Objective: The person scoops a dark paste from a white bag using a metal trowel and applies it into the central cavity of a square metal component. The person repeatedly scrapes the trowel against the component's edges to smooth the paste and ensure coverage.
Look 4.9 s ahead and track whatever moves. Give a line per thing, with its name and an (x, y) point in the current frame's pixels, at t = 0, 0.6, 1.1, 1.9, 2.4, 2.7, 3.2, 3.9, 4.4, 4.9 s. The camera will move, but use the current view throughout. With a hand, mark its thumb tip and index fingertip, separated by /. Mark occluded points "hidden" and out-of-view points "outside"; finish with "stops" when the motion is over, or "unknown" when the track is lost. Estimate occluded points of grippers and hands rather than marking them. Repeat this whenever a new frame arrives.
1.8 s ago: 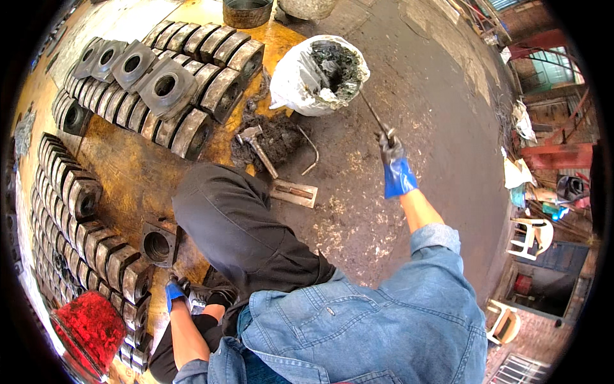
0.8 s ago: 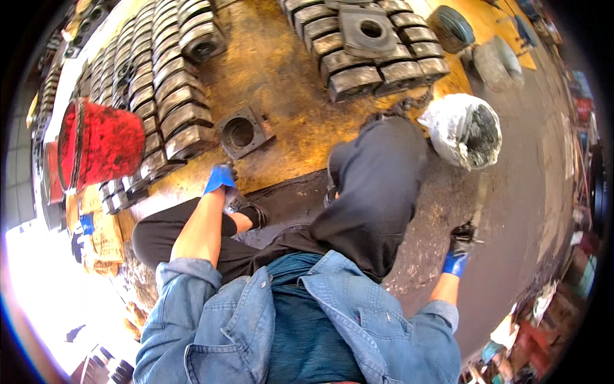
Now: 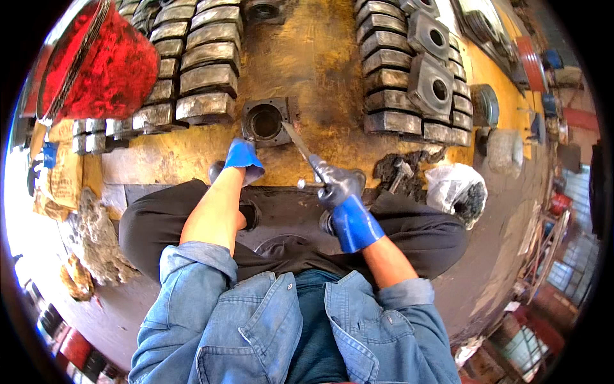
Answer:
flat metal scraper with crosswise bolt: (306, 154) (290, 134) (292, 116) (304, 152) (307, 158) (295, 134) (304, 157) (306, 151) (309, 162) (295, 165)
left hand: (254, 165)/(247, 153) (260, 153)/(254, 148) (255, 156)/(247, 151) (247, 166)/(243, 163) (252, 151)/(248, 148) (249, 154)/(245, 152) (253, 160)/(244, 150) (258, 159)/(251, 149) (254, 147)/(251, 147) (248, 140)/(243, 146)
right hand: (326, 184)/(317, 160) (301, 158)/(298, 142) (297, 137)/(295, 124) (321, 182)/(311, 155) (312, 167)/(317, 158) (305, 149)/(305, 136) (319, 179)/(312, 163) (319, 175)/(313, 157) (319, 178)/(316, 163) (317, 178)/(307, 164)

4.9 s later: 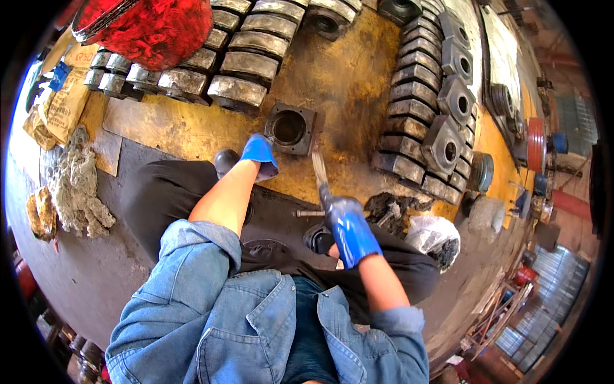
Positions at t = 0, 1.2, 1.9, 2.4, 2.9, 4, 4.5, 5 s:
flat metal scraper with crosswise bolt: (322, 184) (328, 167) (331, 153) (324, 159) (324, 153) (367, 174) (362, 168) (350, 161)
left hand: (280, 142)/(271, 145) (282, 153)/(276, 150) (273, 155)/(268, 149) (277, 157)/(275, 154) (282, 155)/(276, 153) (278, 140)/(284, 143) (276, 140)/(280, 144) (273, 140)/(275, 144)
right hand: (337, 203)/(332, 188) (336, 190)/(337, 176) (331, 170)/(333, 169) (325, 196)/(325, 185) (326, 180)/(328, 182) (363, 180)/(358, 173) (362, 172)/(356, 170) (348, 164)/(346, 162)

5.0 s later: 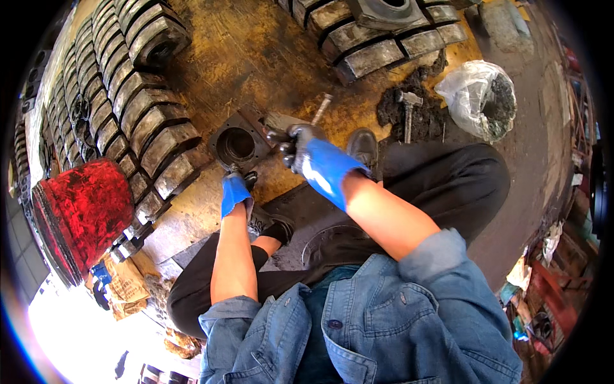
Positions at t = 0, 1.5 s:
flat metal scraper with crosswise bolt: (293, 126) (291, 103)
right hand: (294, 130)/(291, 131) (299, 97)/(303, 100)

